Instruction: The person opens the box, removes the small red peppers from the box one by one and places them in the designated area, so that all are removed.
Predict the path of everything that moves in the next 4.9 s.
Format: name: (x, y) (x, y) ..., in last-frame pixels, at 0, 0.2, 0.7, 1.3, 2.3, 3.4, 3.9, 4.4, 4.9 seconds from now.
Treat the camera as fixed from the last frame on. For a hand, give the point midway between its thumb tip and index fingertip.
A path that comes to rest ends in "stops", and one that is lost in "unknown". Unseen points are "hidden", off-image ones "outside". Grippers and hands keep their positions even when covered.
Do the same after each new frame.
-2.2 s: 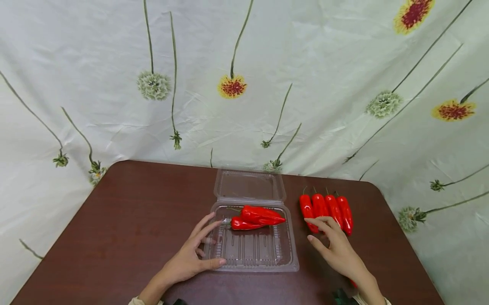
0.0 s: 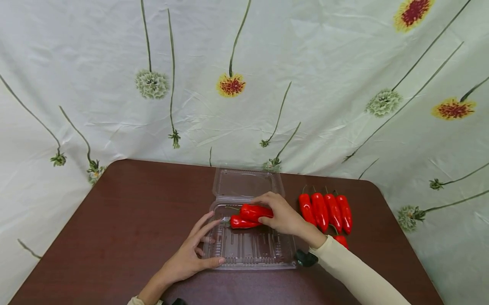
small red pepper: (258, 213) (258, 214) (259, 216) (263, 219) (282, 230) (312, 239) (326, 253) (328, 258) (325, 257)
right hand: (245, 211) (244, 211) (243, 211) (247, 213) (265, 219) (298, 227) (309, 242) (312, 245) (312, 245)

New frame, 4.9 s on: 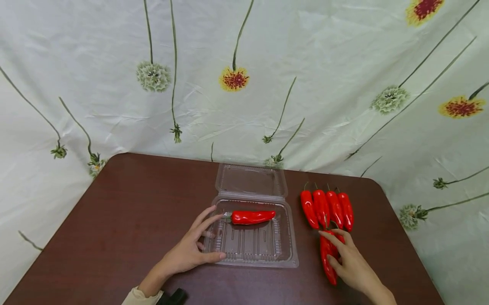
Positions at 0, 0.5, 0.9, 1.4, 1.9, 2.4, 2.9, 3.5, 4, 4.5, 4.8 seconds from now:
small red pepper: (329, 257) (331, 257) (333, 257) (334, 242) stops
small red pepper: (252, 218) (252, 218) (252, 218) (252, 218) (252, 218) (252, 218) (251, 218) (251, 223) (252, 234) (251, 239) (253, 239)
right hand: (313, 243) (315, 244) (317, 242) (304, 232) (278, 224) (250, 214) (235, 216) (238, 225) (237, 237) (237, 243) (239, 241)

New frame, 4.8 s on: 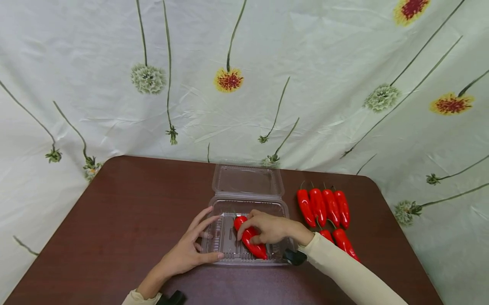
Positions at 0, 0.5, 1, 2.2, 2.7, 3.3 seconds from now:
small red pepper: (250, 238) (251, 233) (263, 228) (308, 238) (309, 254) (308, 258)
right hand: (237, 241) (239, 234) (248, 221) (295, 230) (294, 244) (293, 249)

